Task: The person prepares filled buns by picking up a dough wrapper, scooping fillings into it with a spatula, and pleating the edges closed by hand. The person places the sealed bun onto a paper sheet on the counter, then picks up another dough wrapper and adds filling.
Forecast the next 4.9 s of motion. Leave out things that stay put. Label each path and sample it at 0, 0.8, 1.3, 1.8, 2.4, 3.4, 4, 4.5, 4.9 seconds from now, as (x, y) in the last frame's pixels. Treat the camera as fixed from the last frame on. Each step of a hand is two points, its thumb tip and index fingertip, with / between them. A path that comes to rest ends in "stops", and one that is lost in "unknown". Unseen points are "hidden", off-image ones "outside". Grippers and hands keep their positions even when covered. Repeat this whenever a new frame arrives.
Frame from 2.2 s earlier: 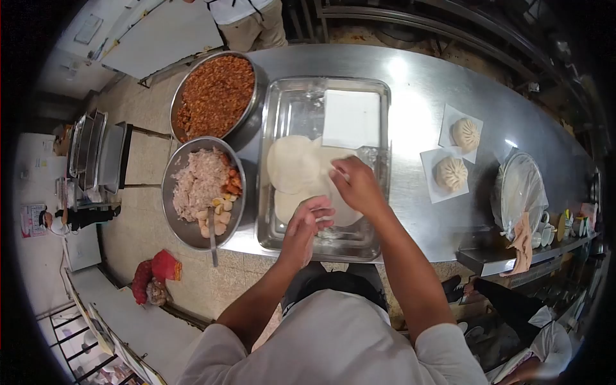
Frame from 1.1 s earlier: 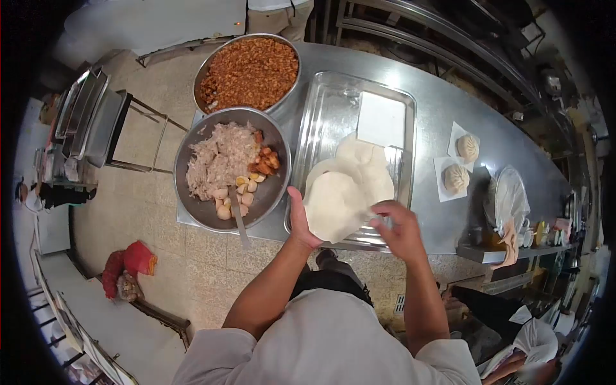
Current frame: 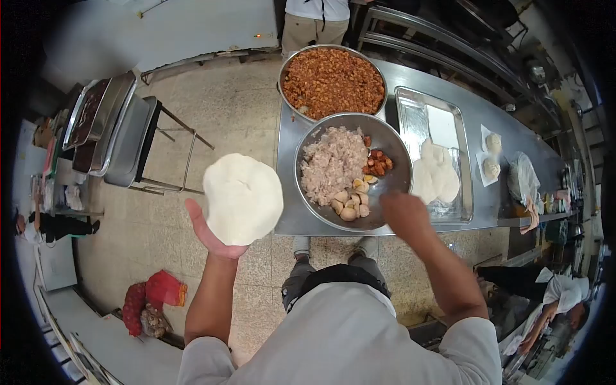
round white dough wrapper: (243, 198) (257, 156) (270, 138) (275, 114) (295, 89) (258, 130) (278, 117) (287, 109) (263, 118)
flat metal spatula: hidden (342, 100) (347, 112) (350, 95) (339, 94) (349, 108) (347, 94) (325, 109) (342, 99)
left hand: (184, 201)/(231, 169) (211, 166)/(244, 138) (235, 141)/(262, 124) (248, 112)/(266, 103) (280, 84)/(291, 76) (219, 143)/(245, 116) (251, 119)/(269, 106) (267, 108)/(280, 98) (230, 125)/(249, 105)
right hand: (389, 207)/(389, 204) (362, 98)/(348, 97) (358, 108)/(347, 108) (363, 95)/(357, 93) (382, 106)/(369, 95) (365, 103)/(359, 104) (369, 98)/(363, 96) (371, 109)/(358, 101) (362, 98)/(353, 97)

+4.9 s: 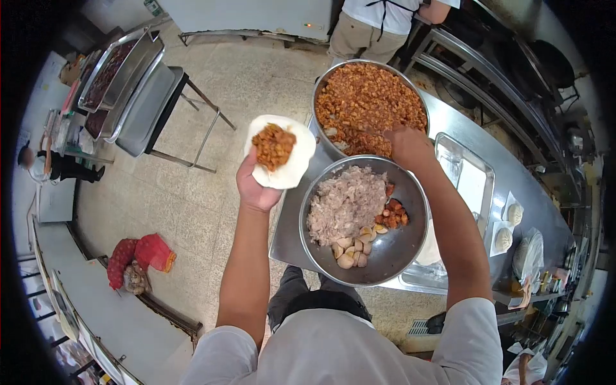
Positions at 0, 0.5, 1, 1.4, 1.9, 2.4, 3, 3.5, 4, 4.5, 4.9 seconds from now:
round white dough wrapper: (279, 151) (285, 156) (324, 155) (314, 184) (308, 221) (319, 198) (349, 207) (284, 208) (289, 213) (274, 208) (316, 215)
flat metal spatula: (377, 136) (376, 137) (362, 173) (414, 216) (400, 213) (402, 212) (370, 231) (386, 233) (362, 220) (359, 225) (327, 232)
left hand: (242, 147)/(269, 125) (254, 154)/(279, 136) (307, 149)/(323, 132) (292, 172)/(317, 160) (265, 198)/(312, 193) (299, 183)/(324, 171) (337, 200)/(352, 181) (250, 205)/(278, 182) (260, 207)/(284, 188) (245, 203)/(271, 182) (291, 204)/(317, 188)
right hand: (399, 144)/(390, 138) (397, 150)/(391, 147) (402, 200)/(396, 186) (435, 243)/(432, 230) (412, 235)/(414, 225) (407, 244)/(409, 231) (398, 273)/(395, 256) (407, 263)/(402, 247) (375, 241)/(371, 226) (371, 248)/(371, 235) (355, 274)/(351, 257)

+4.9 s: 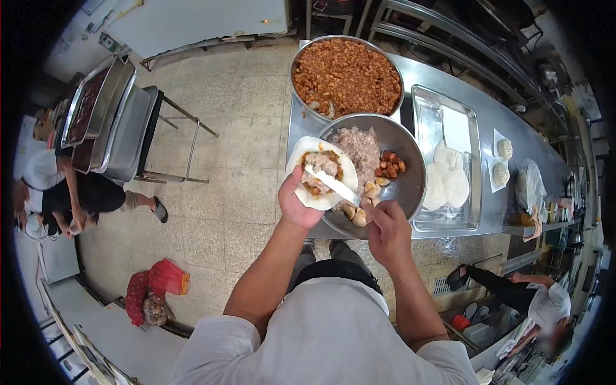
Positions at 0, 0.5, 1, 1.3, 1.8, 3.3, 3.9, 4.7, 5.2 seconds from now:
round white dough wrapper: (321, 173) (295, 172) (295, 173) (291, 173) (314, 171) (310, 178) (315, 179) (313, 166) (313, 167)
flat metal spatula: (336, 186) (382, 156) (357, 173) (354, 184) (337, 185) (385, 197) (381, 180) (409, 162) (419, 162)
left hand: (296, 168)/(315, 150) (267, 172)/(285, 151) (269, 171)/(285, 152) (261, 174)/(281, 151) (294, 178)/(309, 155) (276, 169)/(306, 153) (293, 171)/(319, 154) (274, 158)/(305, 144) (276, 164)/(303, 146)
right hand: (373, 220)/(365, 204) (402, 184)/(395, 170) (370, 188)/(365, 174) (367, 197)/(366, 189) (371, 215)/(365, 200) (413, 225)/(415, 210) (420, 197)/(414, 184) (437, 187)/(433, 174) (449, 187)/(445, 176)

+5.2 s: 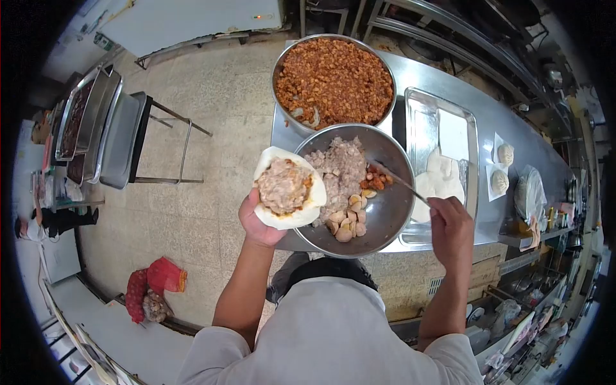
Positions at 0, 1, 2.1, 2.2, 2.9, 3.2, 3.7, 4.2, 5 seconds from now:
round white dough wrapper: (288, 188) (283, 214) (288, 234) (287, 235) (325, 229) (332, 228) (321, 233) (297, 231) (258, 228)
flat metal spatula: (402, 184) (384, 225) (366, 204) (367, 203) (379, 223) (395, 240) (376, 242) (354, 252) (312, 187)
boiled egg piece: hidden hidden (340, 222) (343, 222) (333, 238) (337, 221) (336, 228) (312, 222) (269, 215)
left hand: (248, 188)/(278, 165) (239, 223)/(270, 189) (247, 247)/(271, 211) (247, 249)/(269, 213) (305, 242)/(322, 203) (312, 238)/(332, 202) (312, 247)/(327, 209) (288, 244)/(304, 208) (244, 237)/(259, 207)
right hand: (434, 212)/(430, 200) (415, 236)/(415, 231) (393, 198)/(388, 196) (394, 198)/(391, 196) (421, 228)/(421, 220) (441, 260)/(443, 257) (412, 279)/(409, 269) (389, 284)/(386, 276) (358, 230)/(354, 221)

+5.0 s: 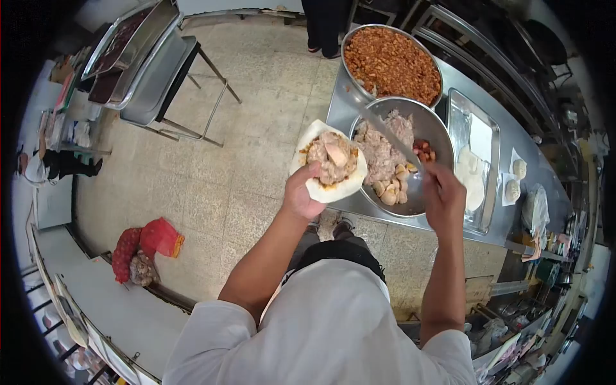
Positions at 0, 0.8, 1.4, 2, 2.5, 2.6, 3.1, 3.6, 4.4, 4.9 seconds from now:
round white dough wrapper: (328, 162) (353, 152) (345, 165) (442, 236) (484, 260) (488, 262) (507, 246) (515, 218) (528, 230) (524, 233)
flat metal spatula: (387, 134) (384, 189) (439, 162) (435, 179) stops
boiled egg piece: (337, 154) (366, 148) (347, 160) (448, 242) (477, 261) (481, 262) (503, 247) (504, 221) (510, 236) (508, 239)
left hand: (314, 166)/(330, 144) (354, 158)/(356, 131) (315, 145)/(343, 138) (439, 227)/(442, 216) (490, 252)/(488, 242) (491, 251)/(486, 248) (516, 225)/(506, 232) (512, 190)/(522, 199) (526, 203)/(530, 206) (521, 203)/(525, 215)
right hand: (428, 176)/(426, 166) (409, 215)/(407, 205) (462, 184)/(460, 173) (477, 242)/(450, 218) (502, 268)/(488, 251) (508, 271)/(495, 254) (523, 257)/(511, 241) (518, 236)/(514, 230) (533, 239)/(530, 239) (531, 240)/(529, 238)

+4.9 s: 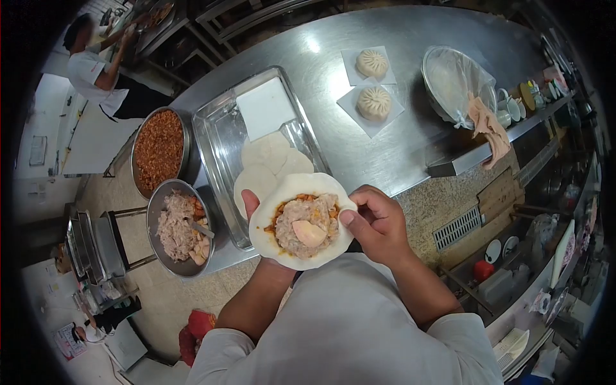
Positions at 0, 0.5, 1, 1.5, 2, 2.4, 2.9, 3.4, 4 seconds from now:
round white dough wrapper: (302, 220) (312, 226) (317, 226) (316, 229) (311, 232) (309, 233) (312, 234) (315, 233) (316, 229)
boiled egg piece: (309, 233) (322, 234) (329, 231) (330, 231) (325, 235) (322, 237) (322, 240) (321, 238) (323, 233)
right hand: (345, 212)/(345, 208) (352, 214)/(353, 214) (355, 220)/(357, 216) (351, 217)/(353, 212) (343, 213)/(345, 209) (341, 217)/(344, 211) (343, 223)/(346, 218) (344, 231)/(347, 222) (340, 229)/(342, 218)

